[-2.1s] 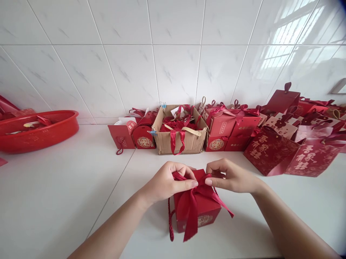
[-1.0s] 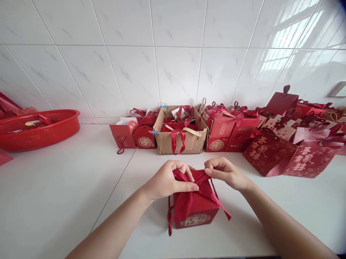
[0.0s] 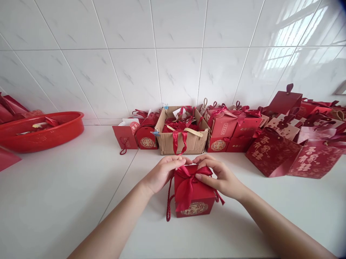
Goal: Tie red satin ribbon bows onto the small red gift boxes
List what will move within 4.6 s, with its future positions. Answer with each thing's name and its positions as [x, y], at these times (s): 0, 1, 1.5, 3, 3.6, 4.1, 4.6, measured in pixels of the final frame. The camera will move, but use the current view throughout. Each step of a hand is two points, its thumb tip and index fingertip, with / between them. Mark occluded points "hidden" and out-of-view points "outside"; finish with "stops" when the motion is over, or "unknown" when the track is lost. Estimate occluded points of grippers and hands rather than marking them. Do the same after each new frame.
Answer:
red gift box with tied satin bow: [195, 193] [200, 196] [200, 196] [193, 195] [255, 158] [248, 152] [248, 154]
left hand: [186, 159]/[192, 165] [188, 167]/[187, 178] [187, 168]/[182, 177] [179, 152]/[186, 166] [184, 155]/[184, 162] [185, 156]/[186, 164] [149, 145]/[144, 141]
right hand: [197, 175]/[197, 174] [197, 182]/[198, 184] [197, 183]/[199, 185] [213, 219]/[203, 159] [254, 171]/[280, 158] [245, 170]/[252, 173] [184, 176]/[176, 174]

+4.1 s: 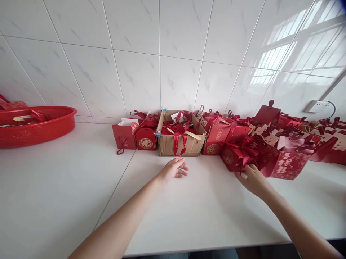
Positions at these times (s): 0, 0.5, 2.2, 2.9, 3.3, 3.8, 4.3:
red gift box with rounded flaps and cord handle: [125, 135] [125, 135] [189, 179] [194, 179] [193, 181] stops
left hand: [186, 157]/[185, 165] [151, 145]/[147, 141] [176, 195]/[183, 168] [181, 180]/[178, 167] [179, 176]/[176, 166] [178, 172]/[188, 165] [183, 179]/[189, 170]
right hand: [237, 172]/[242, 175] [183, 177]/[176, 174] [211, 150]/[196, 152] [210, 156]/[205, 161] [204, 174]/[210, 167] [202, 170]/[200, 170] [195, 172]/[196, 171]

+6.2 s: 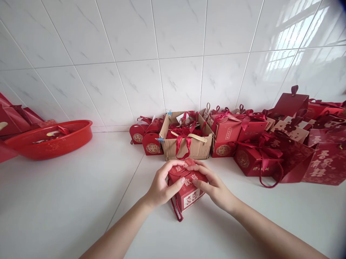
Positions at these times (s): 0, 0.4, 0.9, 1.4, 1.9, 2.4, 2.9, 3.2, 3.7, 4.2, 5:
red gift box with rounded flaps and cord handle: [187, 186] [187, 186] [188, 186] [187, 186] [187, 186] [187, 186] [188, 187] [191, 188] [197, 183] stops
left hand: [184, 178]/[185, 166] [184, 178]/[182, 168] [184, 178]/[183, 168] [185, 179]/[184, 169] [185, 180]/[185, 170] [184, 179]/[185, 169] [185, 179]/[183, 168] [179, 177]/[178, 167] [166, 173]/[174, 170] [177, 157]/[174, 155] [180, 133]/[167, 142]
right hand: [193, 178]/[187, 170] [194, 174]/[188, 163] [193, 174]/[188, 162] [193, 175]/[189, 163] [192, 174]/[187, 163] [192, 175]/[187, 163] [194, 174]/[189, 162] [197, 173]/[194, 160] [200, 163]/[202, 157] [201, 162]/[199, 163] [201, 162]/[202, 156]

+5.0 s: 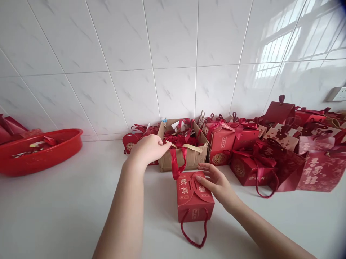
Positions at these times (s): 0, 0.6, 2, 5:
long red satin ribbon: [177, 160] [185, 149] [249, 189] [228, 188]
left hand: [175, 145]/[162, 156] [194, 159]/[174, 170] [197, 204]/[194, 199] [189, 149]/[183, 159]
right hand: [198, 175]/[199, 167] [186, 140]/[186, 153] [248, 124]/[251, 129] [192, 161]/[193, 169]

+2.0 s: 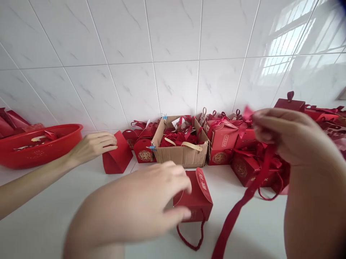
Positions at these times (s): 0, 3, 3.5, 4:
long red satin ribbon: [250, 193] [227, 192] [208, 182] [237, 194]
left hand: [192, 207]/[189, 201] [186, 147]/[179, 158] [186, 189]/[168, 184] [170, 184]/[161, 189]
right hand: [252, 122]/[255, 127] [189, 160]/[189, 168] [242, 121]/[238, 132] [250, 120]/[242, 137]

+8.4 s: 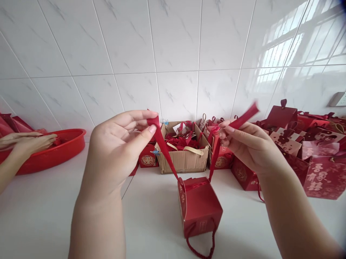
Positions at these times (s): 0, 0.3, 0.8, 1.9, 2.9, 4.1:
long red satin ribbon: [194, 184] [193, 186] [195, 185] [196, 185] [202, 137] [210, 126]
left hand: [155, 127]/[155, 117] [152, 129]/[157, 122] [165, 159]/[171, 163] [152, 113]/[147, 113] [195, 114]/[186, 123] [192, 136]/[193, 127]
right hand: [227, 129]/[224, 129] [239, 132]/[236, 146] [226, 152]/[236, 165] [238, 121]/[230, 127] [210, 122]/[200, 114] [215, 122]/[206, 117]

